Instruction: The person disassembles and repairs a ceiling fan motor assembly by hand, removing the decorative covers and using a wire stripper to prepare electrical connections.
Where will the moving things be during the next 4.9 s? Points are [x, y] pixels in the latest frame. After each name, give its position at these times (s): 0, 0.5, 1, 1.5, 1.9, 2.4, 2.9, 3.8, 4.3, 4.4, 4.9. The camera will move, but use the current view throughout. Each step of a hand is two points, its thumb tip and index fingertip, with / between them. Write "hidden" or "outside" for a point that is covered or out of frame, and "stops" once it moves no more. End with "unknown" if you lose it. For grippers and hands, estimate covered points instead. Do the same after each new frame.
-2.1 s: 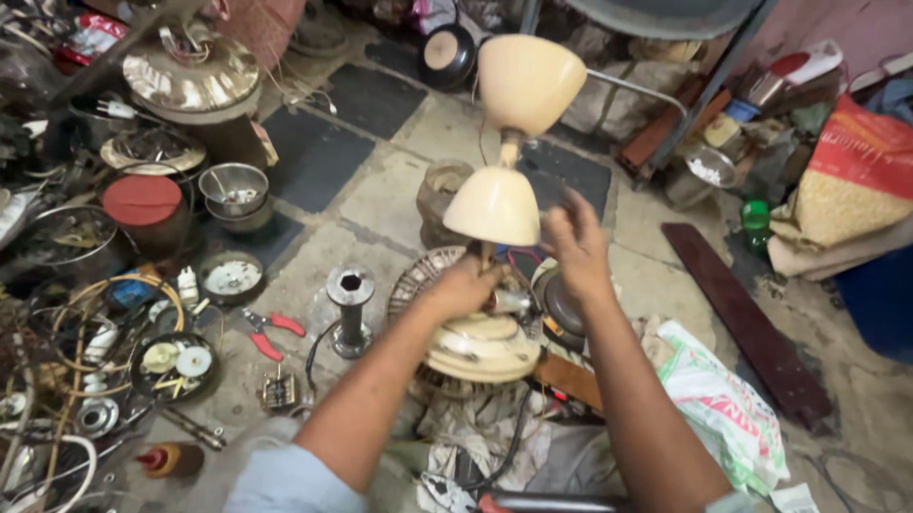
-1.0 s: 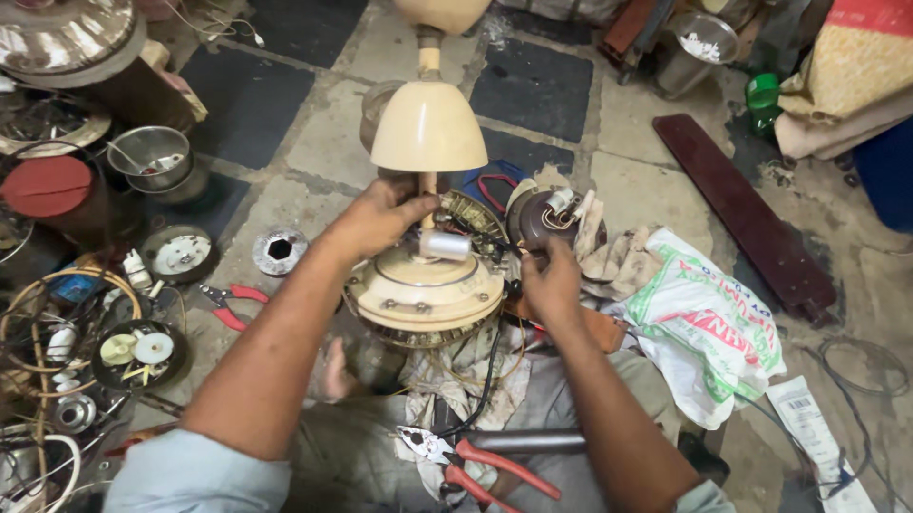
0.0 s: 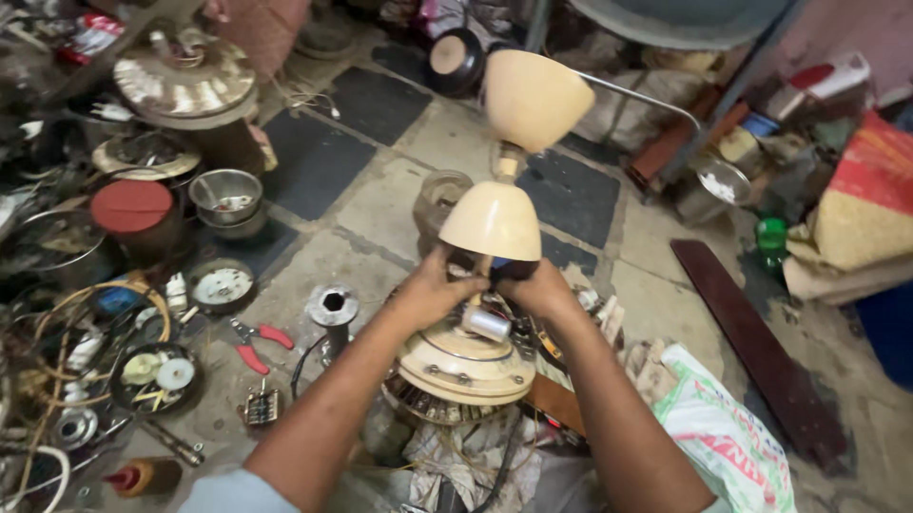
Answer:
cream ceiling fan motor with downrod: [465, 359] [468, 358] [467, 355] [473, 349] [471, 348] [472, 361] [479, 352] [466, 349] [478, 345] stops
left hand: [484, 284]/[464, 237] [487, 284]/[490, 244] [487, 282]/[492, 248] [485, 269]/[459, 248] [480, 273]/[479, 247] [494, 263]/[480, 239] [491, 275]/[474, 250] [427, 248]/[427, 252] [489, 261]/[479, 240] stops
right hand: [499, 284]/[496, 271] [511, 270]/[500, 267] [514, 271]/[501, 267] [514, 269]/[516, 273] [519, 267]/[516, 269] [539, 264]/[533, 268] [493, 254]/[499, 252] [481, 243]/[490, 230] [509, 245]/[496, 246] [508, 249]/[497, 243] [521, 256]/[517, 263]

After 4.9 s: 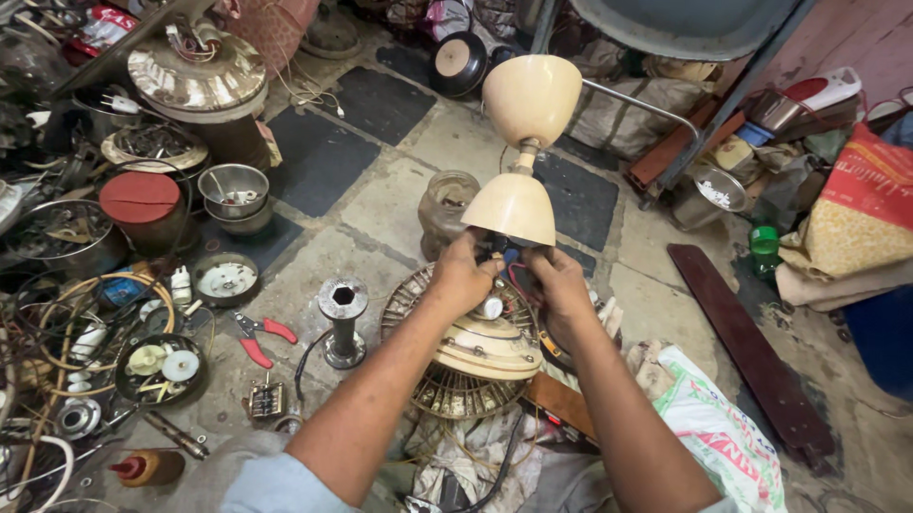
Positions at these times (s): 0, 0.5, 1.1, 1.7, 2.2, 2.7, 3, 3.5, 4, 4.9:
cream dome-shaped fan cover: [509, 209] [512, 209] [511, 219] [503, 224] [520, 213] [492, 198] [497, 203] [491, 212] [504, 213] [503, 223]
left hand: [499, 261]/[485, 233] [494, 256]/[486, 241] [491, 253]/[497, 256] [510, 277]/[498, 261] [510, 255]/[509, 253] [499, 240]/[493, 232] [486, 257]/[479, 252] [462, 293]/[468, 292] [249, 381]/[256, 354] [438, 370]/[469, 329]
right hand: [529, 254]/[525, 261] [496, 257]/[498, 249] [502, 260]/[500, 242] [515, 266]/[511, 262] [525, 266]/[529, 274] [566, 302]/[567, 289] [490, 244]/[490, 240] [484, 246]/[489, 235] [496, 244]/[496, 238] [512, 273]/[508, 260]

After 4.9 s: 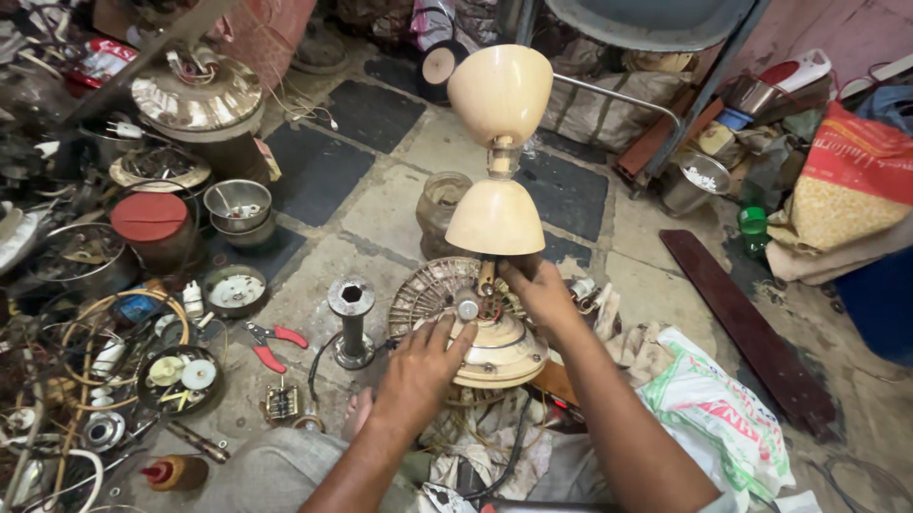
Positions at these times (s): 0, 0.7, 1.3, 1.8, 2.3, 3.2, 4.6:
cream ceiling fan motor with downrod: [492, 349] [482, 349] [480, 343] [490, 336] [480, 335] [483, 337] [466, 348]
cream dome-shaped fan cover: [495, 218] [495, 216] [501, 210] [494, 205] [488, 201] [491, 206] [470, 277]
left hand: [439, 364]/[467, 323] [472, 395]/[467, 317] [476, 255]/[468, 247] [500, 274]/[477, 240] [482, 252]/[474, 240] [474, 242]/[484, 242] [467, 326]/[417, 259]
right hand: [507, 267]/[502, 254] [482, 258]/[498, 237] [491, 257]/[497, 240] [517, 242]/[514, 244] [487, 241]/[491, 234] [490, 252]/[492, 240] [469, 272]/[493, 235]

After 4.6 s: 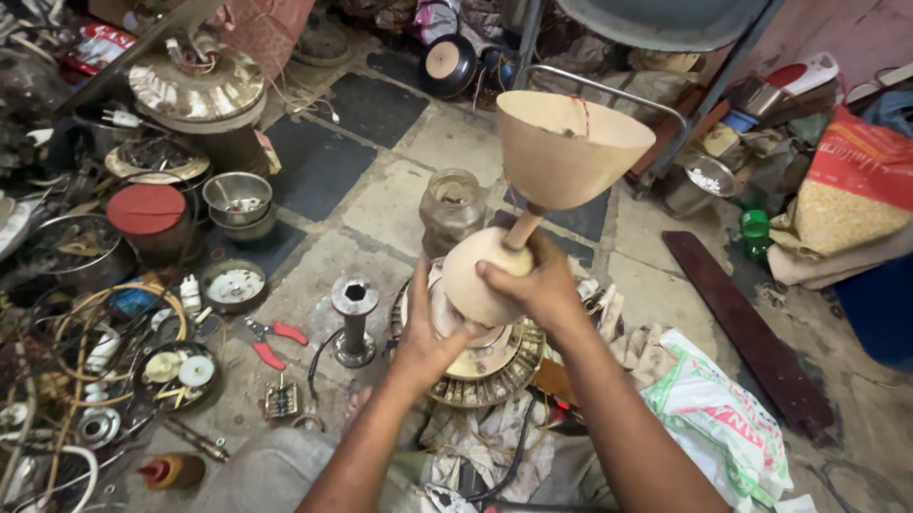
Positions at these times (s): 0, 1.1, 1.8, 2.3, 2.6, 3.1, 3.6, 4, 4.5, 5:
cream ceiling fan motor with downrod: [478, 346] [488, 363] [492, 349] [492, 352] [491, 351] [494, 352] [529, 394] [527, 380] [552, 392] [544, 396]
cream dome-shaped fan cover: [482, 275] [492, 306] [498, 283] [503, 286] [500, 284] [503, 289] [550, 344] [547, 327] [563, 346] [563, 346]
left hand: [478, 324]/[428, 255] [482, 324]/[450, 229] [500, 326]/[476, 240] [503, 335]/[477, 246] [487, 334]/[483, 242] [486, 346]/[477, 258] [528, 299]/[491, 233] [531, 310]/[512, 242] [557, 257]/[523, 223] [541, 244]/[523, 219]
right hand: [481, 270]/[505, 232] [477, 281]/[503, 247] [473, 278]/[492, 243] [482, 284]/[500, 246] [474, 282]/[504, 250] [474, 291]/[498, 261] [615, 396]/[611, 369] outside/[707, 487] [615, 351]/[622, 325] [561, 301]/[575, 283]

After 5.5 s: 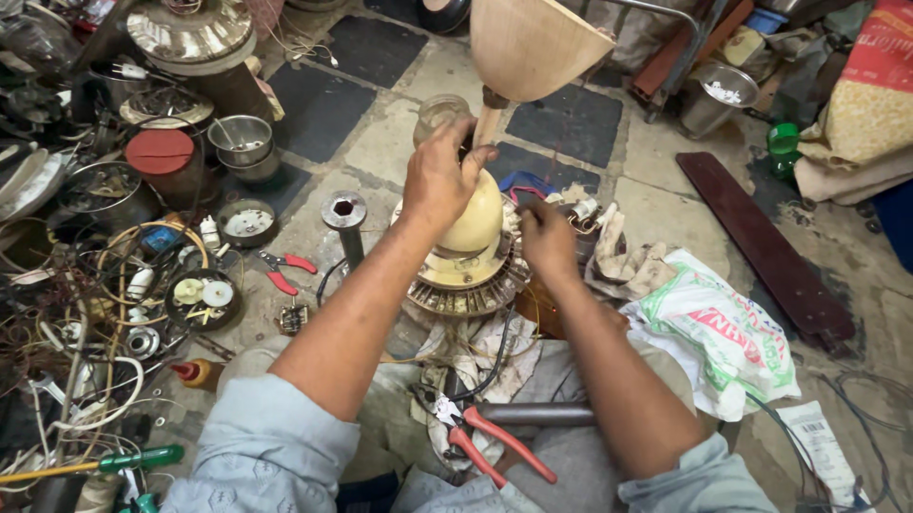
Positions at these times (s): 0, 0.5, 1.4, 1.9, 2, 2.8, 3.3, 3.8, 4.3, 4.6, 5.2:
large red-handled pliers: [465, 425] [465, 425] [465, 425] [465, 425] [465, 425] [465, 425] [465, 425] [465, 425] [465, 425] [465, 425] [478, 439]
thin red twisted wire: [553, 150] [633, 156] [574, 169] [601, 163] [603, 138] [588, 176] [581, 171] [558, 178] [562, 298] [571, 307] [511, 240]
left hand: [492, 147]/[476, 124] [527, 286]/[527, 273] [525, 288]/[530, 265] [537, 288]/[539, 283] [539, 286]/[540, 277] [536, 285]/[541, 283] [536, 293]/[537, 280] [529, 299]/[525, 287] [554, 305]/[557, 304] [560, 297]/[554, 281] [487, 244]/[482, 234]
right hand: [523, 206]/[520, 200] [574, 228]/[553, 221] [548, 283]/[545, 276] [572, 289]/[577, 288] [582, 284]/[586, 282] [563, 291]/[573, 271] [549, 293]/[557, 284] [538, 299]/[542, 292] [565, 292]/[572, 287] [582, 293]/[587, 288] [493, 484]/[506, 450]

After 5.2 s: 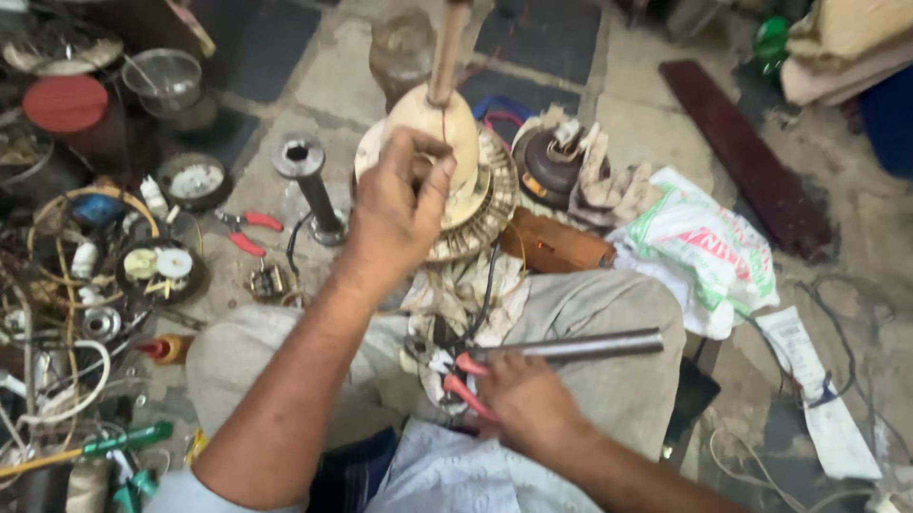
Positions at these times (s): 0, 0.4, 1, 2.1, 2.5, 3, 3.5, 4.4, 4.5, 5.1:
large red-handled pliers: [459, 375] [524, 339] [525, 239] [596, 203] [550, 227] [607, 313] [588, 431] [578, 464] stops
thin red twisted wire: [445, 131] [464, 79] [466, 64] [547, 68] [527, 72] [568, 150] [516, 69] [513, 64] [511, 67] [546, 98]
left hand: [446, 168]/[440, 157] [464, 164]/[460, 155] [500, 186]/[489, 177] [487, 183]/[485, 160] [501, 200]/[494, 183] [475, 278]/[497, 279] [504, 201]/[505, 192] [553, 228]/[543, 201] [555, 230]/[541, 205] [537, 226]/[530, 216]
right hand: [476, 416]/[487, 382] [541, 389]/[518, 346] [529, 306]/[518, 234] [570, 270]/[562, 219] [567, 282]/[556, 223] [603, 372]/[590, 351] [626, 399]/[631, 372] [581, 223]/[587, 216] [584, 221]/[591, 217] [564, 221]/[562, 213]

